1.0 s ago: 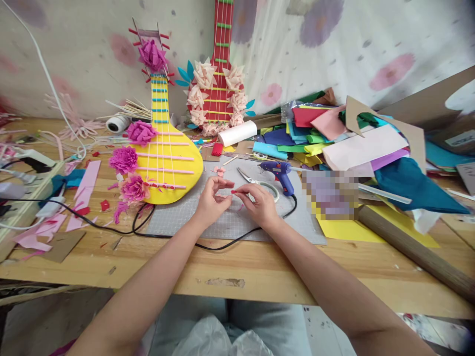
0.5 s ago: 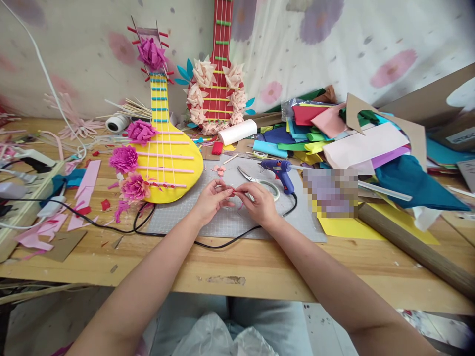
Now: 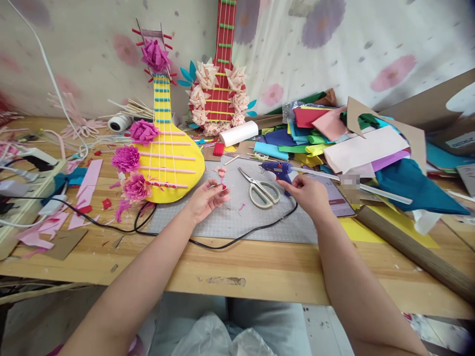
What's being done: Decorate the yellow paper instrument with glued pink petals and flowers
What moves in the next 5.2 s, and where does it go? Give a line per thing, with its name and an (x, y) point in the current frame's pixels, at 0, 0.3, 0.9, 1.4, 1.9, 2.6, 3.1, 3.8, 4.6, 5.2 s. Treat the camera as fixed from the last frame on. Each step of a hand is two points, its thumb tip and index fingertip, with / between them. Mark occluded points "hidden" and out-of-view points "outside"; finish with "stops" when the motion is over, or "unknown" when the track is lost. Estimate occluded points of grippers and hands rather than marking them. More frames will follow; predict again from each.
blue hot glue gun: (280, 170) (279, 170) (262, 186) (261, 186) (261, 187) (261, 186) (260, 188) (286, 171) stops
yellow paper instrument with pink flowers: (166, 149) (166, 149) (166, 149) (166, 149) (166, 149) (166, 149) (166, 149) (166, 149) (168, 164) (170, 176)
small red paper petal: (224, 187) (224, 187) (223, 186) (223, 186) (224, 187) (223, 187) (224, 189) (194, 167) (114, 145) (125, 127)
left hand: (224, 187)/(218, 184) (223, 187)/(217, 184) (223, 186)/(216, 184) (225, 187)/(218, 184) (225, 187)/(218, 185) (225, 187)/(218, 185) (224, 188)/(217, 186) (192, 169)/(186, 167) (113, 149)/(98, 146) (124, 127)/(107, 122)
right hand: (276, 182)/(291, 190) (271, 176)/(279, 176) (253, 192)/(258, 202) (253, 192)/(261, 202) (253, 192)/(261, 202) (253, 192)/(261, 201) (252, 193)/(262, 204) (278, 177)/(287, 177) unknown

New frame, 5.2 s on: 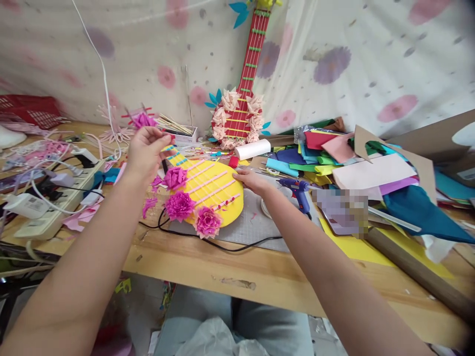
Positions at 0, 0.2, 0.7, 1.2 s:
small red paper petal: (172, 138) (198, 155) hidden hidden
left hand: (171, 139)/(161, 134) (199, 155)/(190, 150) (233, 184)/(239, 181) (235, 189)/(243, 185)
right hand: (230, 175)/(228, 175) (225, 167)/(224, 172) (256, 185)/(254, 188) (254, 194)/(252, 194)

